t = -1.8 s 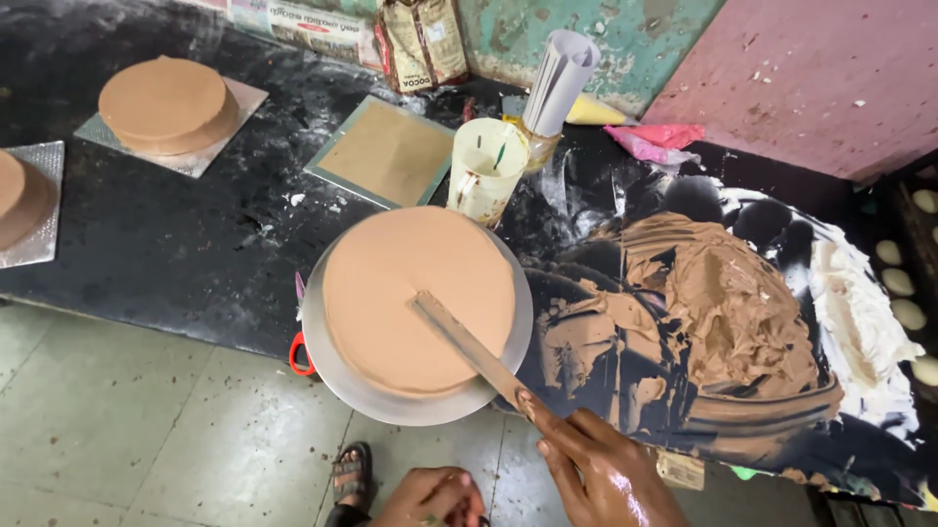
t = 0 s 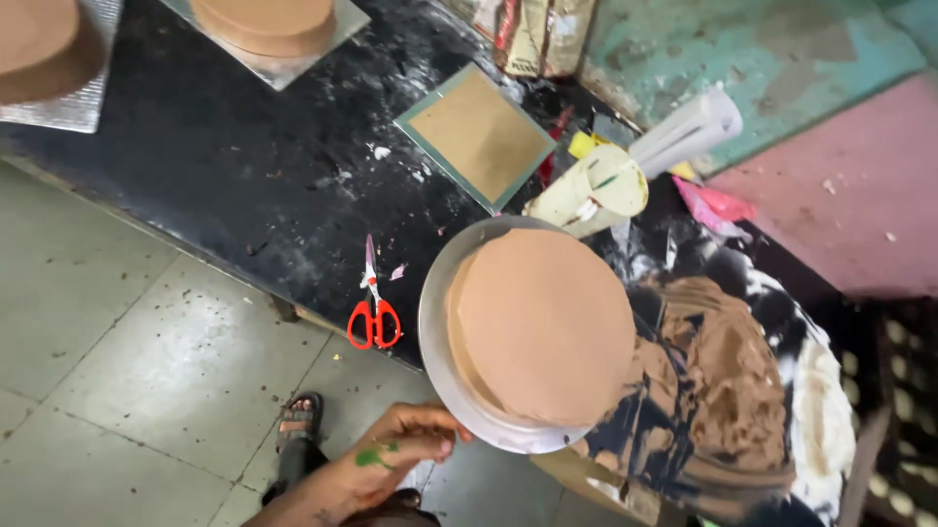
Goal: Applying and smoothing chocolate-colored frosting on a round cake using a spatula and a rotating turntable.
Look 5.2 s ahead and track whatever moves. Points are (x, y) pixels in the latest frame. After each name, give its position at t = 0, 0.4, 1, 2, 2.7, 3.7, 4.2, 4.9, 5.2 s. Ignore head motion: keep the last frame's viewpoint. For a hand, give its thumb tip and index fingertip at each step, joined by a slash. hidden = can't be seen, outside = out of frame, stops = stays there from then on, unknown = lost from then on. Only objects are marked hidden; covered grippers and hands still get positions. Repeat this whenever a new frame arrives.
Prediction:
long metal icing spatula: hidden (624, 299) (506, 305) (504, 312) (503, 313) (560, 404) (576, 428) (575, 442) (557, 443)
round chocolate-frosted cake: (541, 328) (534, 325) (520, 324) (528, 313) (529, 310) (499, 294) (464, 276) (453, 277) (444, 270)
round metal cake turntable: (520, 335) (514, 330) (502, 330) (511, 320) (513, 320) (484, 304) (450, 292) (442, 292) (437, 290)
left hand: (444, 451)/(464, 435) (410, 399)/(440, 370) (426, 349)/(438, 366) (463, 405)/(468, 408) (464, 403)/(457, 411) (405, 222)/(420, 240) (441, 473)/(432, 489) (388, 395)/(394, 419) (384, 391)/(390, 414)

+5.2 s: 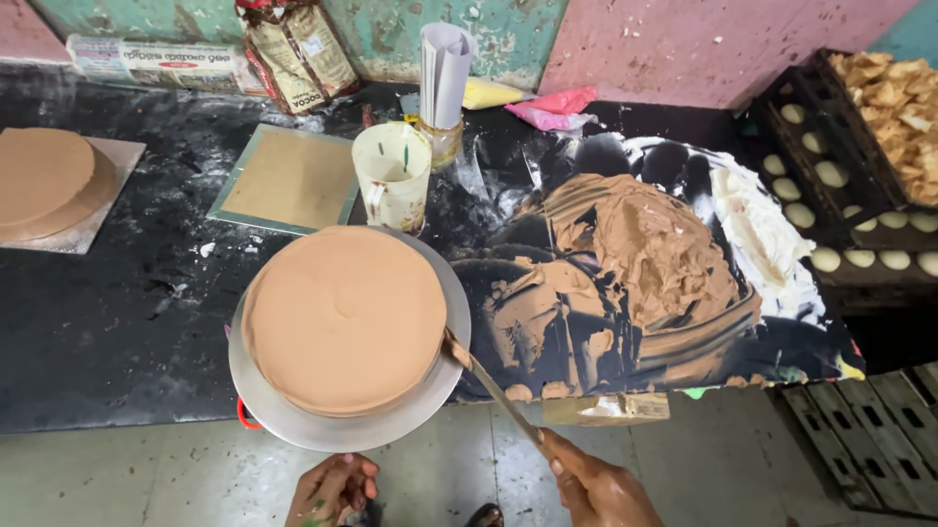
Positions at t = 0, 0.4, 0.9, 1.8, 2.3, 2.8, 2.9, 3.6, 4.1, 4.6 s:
long metal icing spatula: (510, 410) (500, 426) (641, 493) hidden hidden (305, 256) (265, 278) (250, 310) stops
round chocolate-frosted cake: (344, 319) (333, 325) (326, 334) (340, 309) (362, 308) (344, 306) (345, 303) (339, 314) (352, 307) (321, 312)
round metal cake turntable: (349, 340) (337, 342) (328, 356) (340, 330) (351, 330) (332, 323) (335, 321) (332, 328) (345, 324) (313, 328)
left hand: (347, 457)/(368, 472) (344, 454)/(363, 461) (348, 437)/(370, 447) (326, 433)/(363, 427) (283, 433)/(325, 435) (296, 445)/(342, 445) (319, 451)/(357, 443) (319, 433)/(340, 436) (343, 425)/(355, 425) (265, 402)/(285, 404)
right hand: (560, 470)/(547, 430) (554, 493)/(544, 453) outside/(617, 511) unknown

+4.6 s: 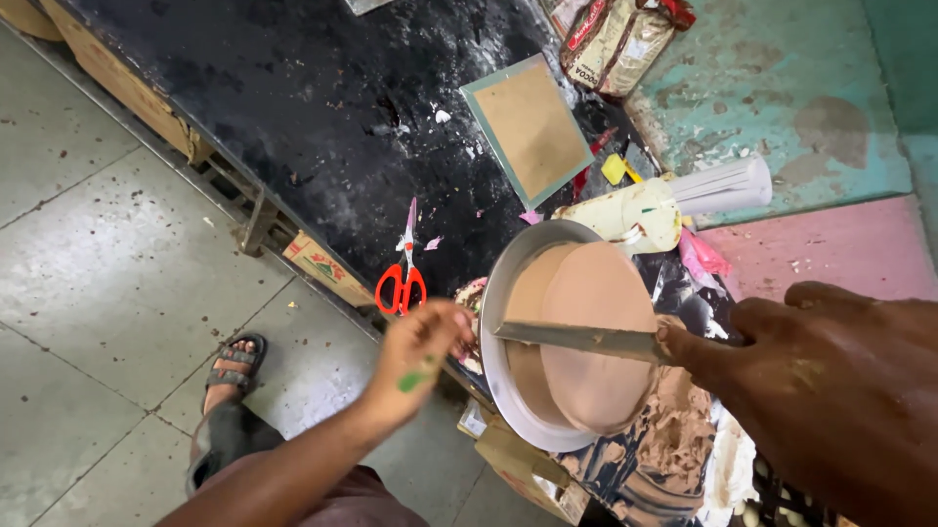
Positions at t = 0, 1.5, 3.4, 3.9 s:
long metal icing spatula: (616, 343) hidden outside (463, 463)
round chocolate-frosted cake: (580, 337) (523, 323) hidden (510, 308)
round metal cake turntable: (560, 337) (501, 326) hidden (502, 319)
left hand: (471, 345)/(471, 353) (423, 276)/(415, 295) unknown
right hand: (739, 377)/(675, 331) outside outside (450, 501)/(479, 469)

